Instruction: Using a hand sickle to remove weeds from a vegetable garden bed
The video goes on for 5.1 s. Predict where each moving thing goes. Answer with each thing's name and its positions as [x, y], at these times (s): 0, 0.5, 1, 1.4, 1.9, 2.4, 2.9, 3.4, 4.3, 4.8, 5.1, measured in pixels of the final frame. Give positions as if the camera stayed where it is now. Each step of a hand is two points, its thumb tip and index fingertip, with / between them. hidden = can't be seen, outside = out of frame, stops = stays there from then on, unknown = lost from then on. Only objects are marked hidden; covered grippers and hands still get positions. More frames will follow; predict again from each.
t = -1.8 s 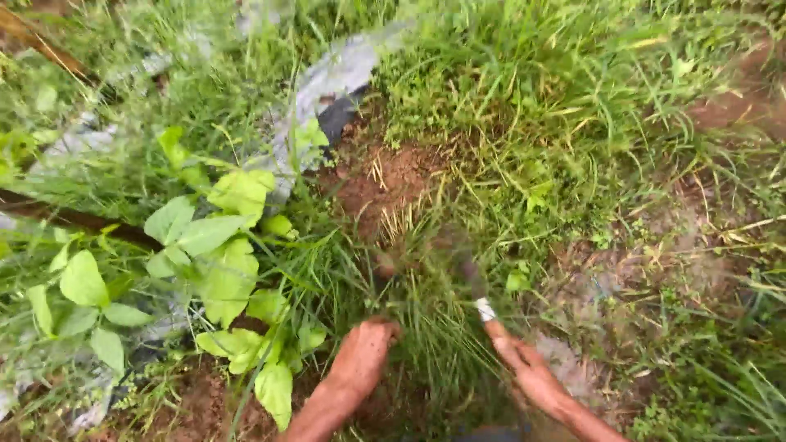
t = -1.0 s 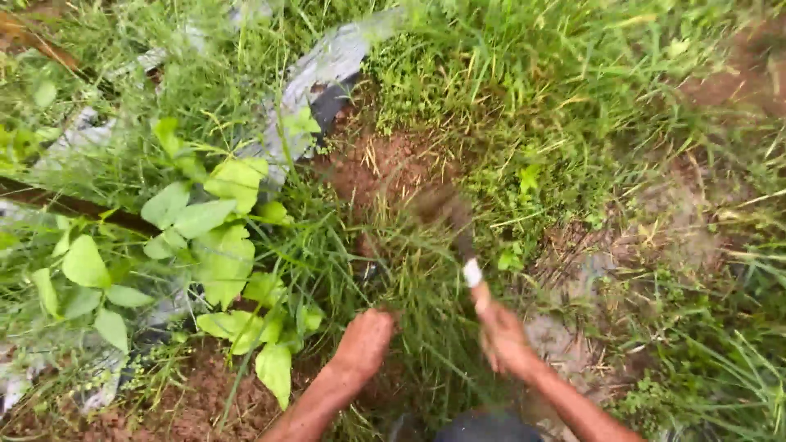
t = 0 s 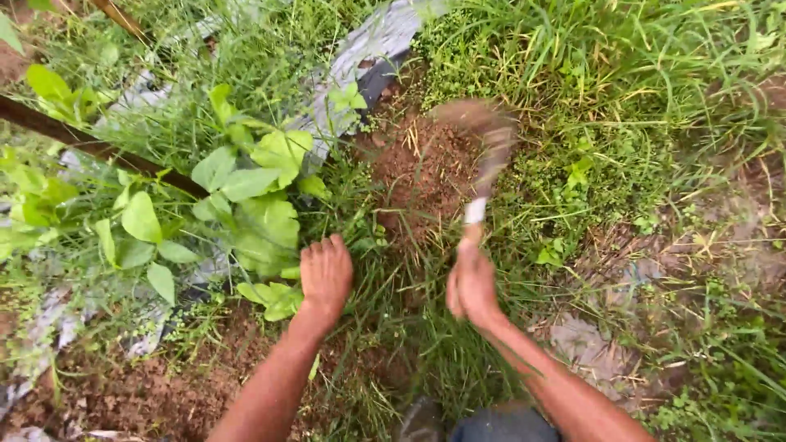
hand sickle with wooden handle: [475, 209] [425, 248] [448, 217] [448, 210] [473, 295] [493, 302] [536, 299] [566, 261] [600, 200] [638, 170] [568, 167]
bunch of grass weeds: [424, 313] [424, 313] [371, 290] [400, 301] [410, 319] [430, 351] [462, 340] [484, 333] [490, 253] stops
left hand: [336, 261]/[331, 243] [337, 267]/[338, 257] [358, 285]/[343, 268] [373, 302]/[371, 307] [379, 335]/[373, 327] [396, 387]/[392, 394] [408, 354]/[408, 359] [416, 318]/[420, 294] [457, 296]/[450, 255] [465, 298]/[455, 253] [466, 298]/[456, 252]
right hand: [474, 240]/[447, 279] [443, 276]/[439, 297] [449, 245]/[442, 287] [451, 250]/[441, 268] [501, 321]/[498, 313] [519, 333]/[518, 319] [544, 333]/[544, 371] [568, 293]/[552, 323] [588, 228]/[568, 258] [631, 180]/[587, 211] [565, 183]/[557, 229]

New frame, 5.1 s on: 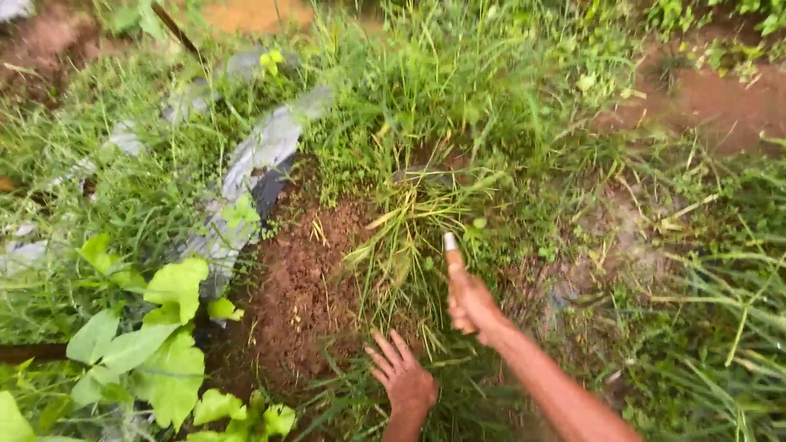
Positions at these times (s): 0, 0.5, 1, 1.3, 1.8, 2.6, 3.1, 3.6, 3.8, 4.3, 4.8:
hand sickle with wooden handle: [450, 241] [451, 202] [495, 145] [462, 162] [476, 183] [436, 166] [393, 199] [444, 269] [468, 190] [409, 238] [433, 238]
left hand: [410, 377]/[389, 331] [420, 376]/[392, 333] [413, 366]/[393, 329] [422, 370]/[395, 334] [421, 372]/[396, 330] [430, 365]/[403, 335] [424, 371]/[401, 336] stops
right hand: [452, 255]/[457, 301] [449, 229]/[441, 254] [486, 151]/[488, 150] [459, 184]/[454, 216] [477, 195]/[460, 231] [440, 199]/[424, 211] [390, 198]/[402, 209] [464, 297]/[458, 317] [469, 212]/[448, 239] [417, 242]/[421, 291] [442, 252]/[435, 266]

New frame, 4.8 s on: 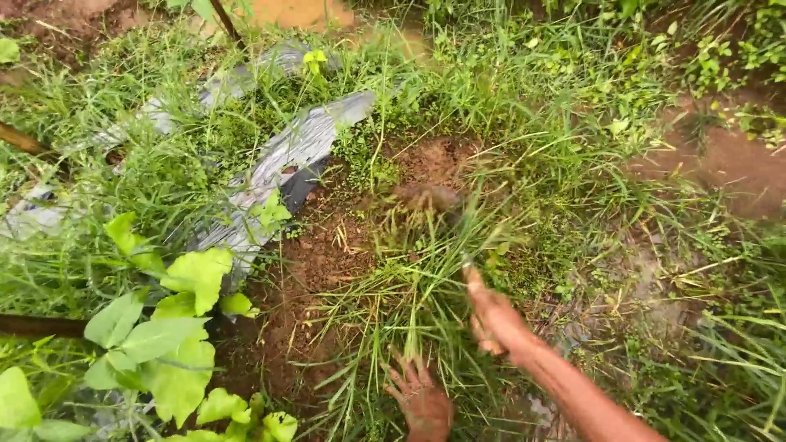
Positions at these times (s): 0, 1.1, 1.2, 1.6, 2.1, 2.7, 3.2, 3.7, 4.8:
hand sickle with wooden handle: [467, 263] [584, 220] [541, 213] [510, 259] [498, 276] [462, 283] [545, 293] [485, 316] [501, 381]
bunch of grass weeds: [411, 317] [411, 317] [411, 317] [411, 317] [411, 317] [411, 317] [411, 317] [411, 317] [429, 379]
left hand: [433, 393]/[413, 356] [444, 395]/[412, 355] [440, 395]/[410, 354] [445, 389]/[419, 352] [441, 392]/[420, 359] [462, 408]/[419, 354] outside/[414, 405] outside/[415, 432] [396, 436]/[408, 414]
right hand: [477, 279]/[462, 290] [573, 228]/[553, 248] [539, 228]/[509, 240] [516, 268]/[493, 300] [508, 319]/[494, 327] [471, 323]/[467, 314] [534, 309]/[515, 346] [481, 340]/[487, 326] [515, 427]/outside

